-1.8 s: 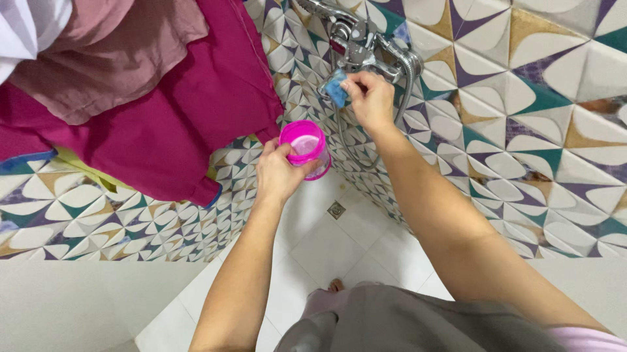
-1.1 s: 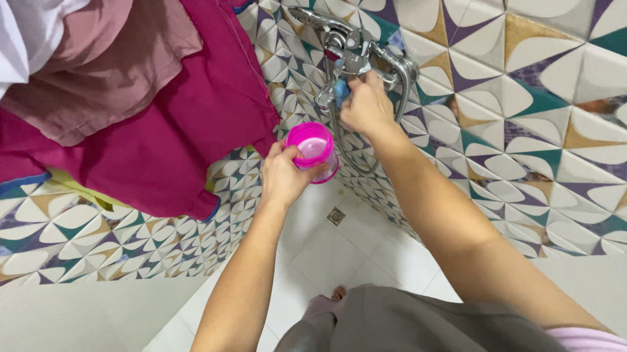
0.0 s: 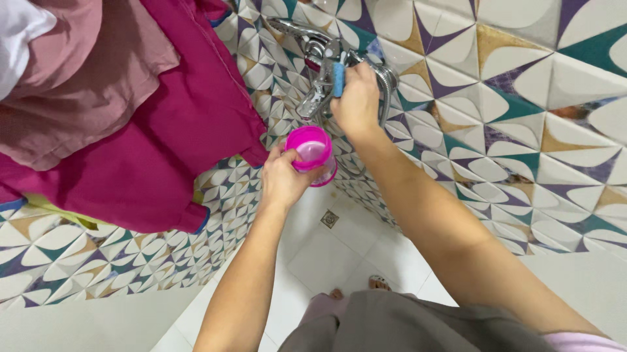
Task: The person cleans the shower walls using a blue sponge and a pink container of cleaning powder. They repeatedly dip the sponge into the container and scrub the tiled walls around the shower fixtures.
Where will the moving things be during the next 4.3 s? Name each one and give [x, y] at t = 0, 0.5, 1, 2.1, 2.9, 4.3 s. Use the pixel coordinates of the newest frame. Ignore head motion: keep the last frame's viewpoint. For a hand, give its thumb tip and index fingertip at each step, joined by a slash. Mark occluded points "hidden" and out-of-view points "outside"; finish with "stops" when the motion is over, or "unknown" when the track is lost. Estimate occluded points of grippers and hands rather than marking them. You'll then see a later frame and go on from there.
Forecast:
blue sponge: [338, 79] [274, 119] [340, 66] [328, 81] [321, 85] [322, 65]
right hand: [343, 94]/[342, 77] [288, 130]/[275, 107] [347, 81]/[345, 57] [335, 91]/[332, 73] [329, 85]/[323, 73] [338, 75]/[333, 55]

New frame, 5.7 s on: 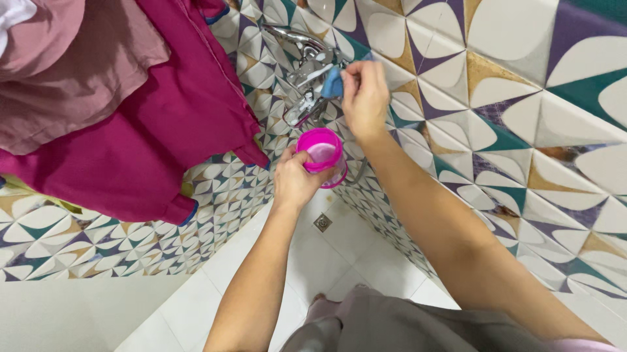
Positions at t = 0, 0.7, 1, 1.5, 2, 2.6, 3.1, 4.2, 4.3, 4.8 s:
pink plastic container: [321, 155] [320, 155] [319, 155] [315, 158] [316, 161] [313, 161] [311, 162] [308, 165] [308, 164] [314, 165]
blue sponge: [333, 83] [334, 86] [332, 85] [339, 79] [319, 109] [339, 87] [329, 124] [340, 100] [350, 94] [318, 116]
left hand: [335, 173]/[312, 165] [334, 170]/[311, 165] [332, 171]/[311, 161] [329, 174]/[305, 170] [329, 177]/[307, 169] [327, 179]/[305, 166] [323, 179]/[303, 172] [322, 180]/[298, 174] [321, 179]/[297, 174] [329, 179]/[307, 172]
right hand: [345, 72]/[352, 70] [330, 90]/[346, 74] [340, 88]/[344, 79] [337, 85]/[350, 72] [326, 113]/[321, 103] [347, 113]/[333, 96] [339, 130]/[335, 119] [337, 102]/[342, 93] [348, 97]/[352, 88] [318, 117]/[320, 107]

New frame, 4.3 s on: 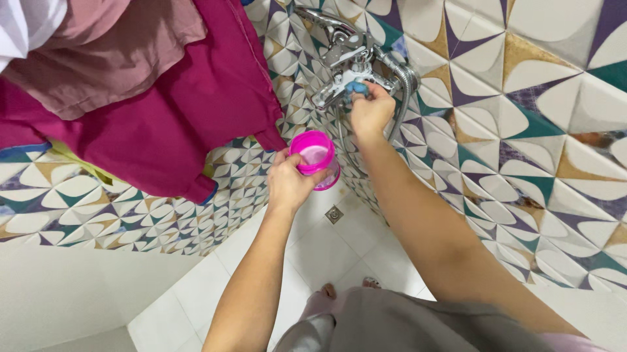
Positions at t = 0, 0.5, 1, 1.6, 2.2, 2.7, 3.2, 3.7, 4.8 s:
pink plastic container: [315, 158] [320, 160] [333, 159] [337, 153] [341, 150] [345, 152] [346, 153] [346, 152] [356, 124]
blue sponge: [358, 89] [326, 111] hidden hidden [389, 92] [397, 88] [381, 74] [398, 101] [435, 52]
left hand: [328, 174]/[304, 169] [335, 174]/[313, 166] [345, 176]/[324, 162] [349, 171]/[328, 158] [352, 168]/[332, 156] [355, 170]/[335, 153] [356, 171]/[335, 157] [358, 171]/[336, 159] [366, 144]/[347, 134]
right hand: [355, 92]/[359, 83] [326, 111]/[328, 101] [376, 86]/[371, 79] [378, 96]/[374, 88] [395, 119]/[387, 107] [403, 111]/[397, 101] [393, 94]/[381, 81] [405, 118]/[400, 104] [433, 57]/[440, 40]

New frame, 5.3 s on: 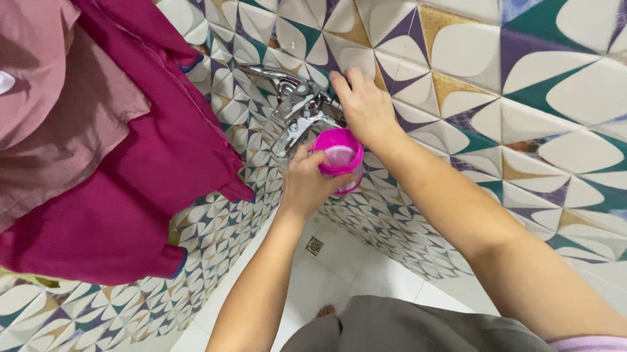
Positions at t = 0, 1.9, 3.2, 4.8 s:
pink plastic container: [339, 158] [343, 151] [366, 148] [372, 141]
blue sponge: hidden hidden [413, 90] [411, 5]
left hand: [351, 178]/[332, 162] [350, 175]/[329, 153] [371, 173]/[353, 142] [377, 158]/[354, 136]
right hand: [347, 95]/[335, 74] [434, 16]/outside [409, 124]/[400, 106] [410, 56]/[404, 23]

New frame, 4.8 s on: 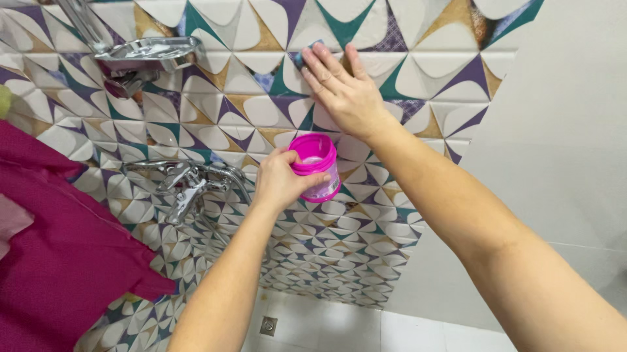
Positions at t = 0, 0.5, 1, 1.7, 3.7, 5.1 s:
pink plastic container: [315, 167] [307, 152] [297, 153] [295, 142] [293, 130] [335, 74]
blue sponge: [305, 56] hidden hidden outside hidden hidden
left hand: [326, 180]/[299, 170] [318, 165]/[291, 157] [309, 164]/[282, 154] [307, 153]/[279, 144] [305, 142]/[278, 131] [347, 78]/[326, 52]
right hand: [318, 90]/[305, 67] [343, 8]/outside [322, 22]/outside [253, 10]/outside unknown

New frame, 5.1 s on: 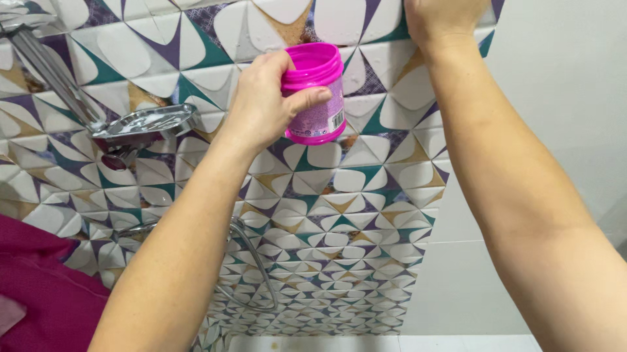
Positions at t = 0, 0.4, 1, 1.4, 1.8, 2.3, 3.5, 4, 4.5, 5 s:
pink plastic container: [312, 94] [324, 93] [333, 91] [334, 96] [333, 95] [316, 94] [321, 116] [324, 130] [321, 149] [330, 159]
blue sponge: hidden hidden hidden hidden [396, 44] hidden [348, 108] [431, 53] [433, 118] [362, 132]
left hand: [326, 97]/[300, 71] [340, 83]/[305, 66] [352, 71]/[323, 50] [353, 75]/[325, 56] [352, 70]/[319, 58] [331, 69]/[298, 62] [335, 93]/[304, 91] [343, 111]/[313, 111] [339, 135]/[312, 136] [349, 146]/[321, 147]

